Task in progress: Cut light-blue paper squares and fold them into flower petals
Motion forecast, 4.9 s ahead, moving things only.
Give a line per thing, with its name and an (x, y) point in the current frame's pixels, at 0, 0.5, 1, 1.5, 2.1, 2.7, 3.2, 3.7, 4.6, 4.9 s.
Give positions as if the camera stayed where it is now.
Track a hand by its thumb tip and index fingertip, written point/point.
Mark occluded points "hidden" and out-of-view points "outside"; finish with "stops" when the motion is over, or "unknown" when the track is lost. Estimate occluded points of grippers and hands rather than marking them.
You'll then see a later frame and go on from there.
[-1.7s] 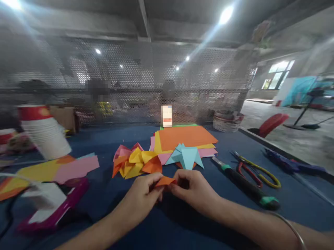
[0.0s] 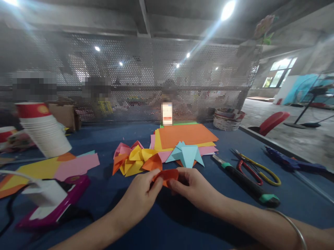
orange folded paper petal: (168, 176) (169, 180) (166, 176) (166, 172) (166, 172) (165, 181) (162, 179) (163, 182) (159, 187) (158, 188)
left hand: (162, 175)/(164, 183) (162, 180)/(164, 189) (161, 178)/(164, 185) (162, 174)/(157, 190) (162, 174)/(157, 190) (164, 178)/(164, 183) (165, 180)/(170, 177) (167, 180)/(166, 178) (162, 181)/(162, 182) (160, 183)/(163, 184)
right hand: (170, 181)/(170, 189) (173, 183)/(170, 186) (172, 181)/(173, 189) (174, 174)/(176, 176) (177, 174)/(177, 175) (173, 182)/(172, 184) (171, 178)/(171, 178) (176, 182)/(172, 181) (169, 173)/(172, 189) (168, 180)/(171, 193)

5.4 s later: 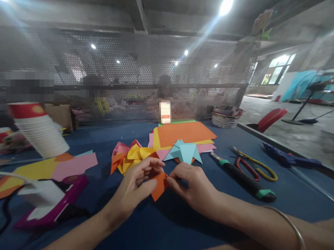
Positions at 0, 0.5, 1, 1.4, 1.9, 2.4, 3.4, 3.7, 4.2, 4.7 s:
orange folded paper petal: (159, 186) (158, 190) (157, 191) (155, 191) (152, 179) (158, 178) (161, 181) (163, 186) (159, 178) (149, 163)
left hand: (158, 180)/(164, 167) (165, 175)/(162, 185) (163, 175)/(158, 185) (163, 175)/(154, 184) (159, 163)/(155, 171) (157, 158)/(164, 165) (161, 181)/(165, 174) (160, 186)/(168, 178) (156, 177)/(162, 174) (149, 161)/(154, 155)
right hand: (169, 179)/(171, 188) (168, 182)/(175, 193) (166, 185)/(171, 193) (168, 182)/(172, 190) (173, 173)/(166, 173) (171, 173)/(170, 171) (172, 180)/(177, 188) (173, 180)/(167, 180) (170, 177)/(167, 174) (180, 161)/(177, 158)

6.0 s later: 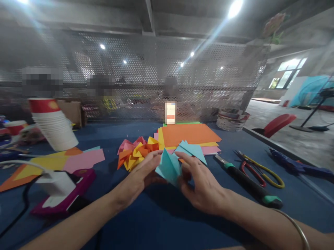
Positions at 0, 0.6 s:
left hand: (161, 153)/(168, 152) (171, 174)/(173, 156)
right hand: (183, 177)/(176, 154) (192, 171)/(170, 160)

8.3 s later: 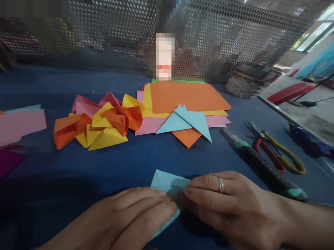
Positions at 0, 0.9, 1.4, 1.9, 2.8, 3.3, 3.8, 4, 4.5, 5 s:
light-blue folded paper triangle: (170, 189) (170, 192) (162, 204) (170, 200) (168, 202) (161, 212) (144, 200) (146, 199) (160, 199) (176, 160)
right hand: (205, 217)/(182, 210) (208, 227)/(179, 214) (206, 222)/(177, 217) (207, 227)/(179, 218) (219, 214)/(205, 212) (176, 202)/(180, 178) (162, 168)/(169, 172) (154, 167)/(170, 163) (176, 172)/(184, 166) unknown

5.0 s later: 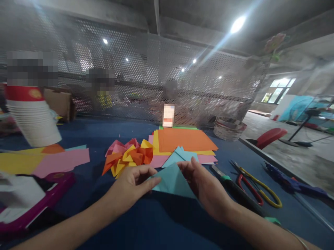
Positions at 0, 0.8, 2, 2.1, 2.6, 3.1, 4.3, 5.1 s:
light-blue folded paper triangle: (174, 181) (171, 179) (162, 231) (170, 219) (168, 211) (169, 213) (170, 214) (162, 223)
left hand: (164, 178)/(158, 185) (164, 182)/(158, 196) (160, 209)/(165, 210) (161, 226)/(168, 236) (168, 249)/(175, 239) (165, 247)/(176, 245) outside/(176, 246) outside

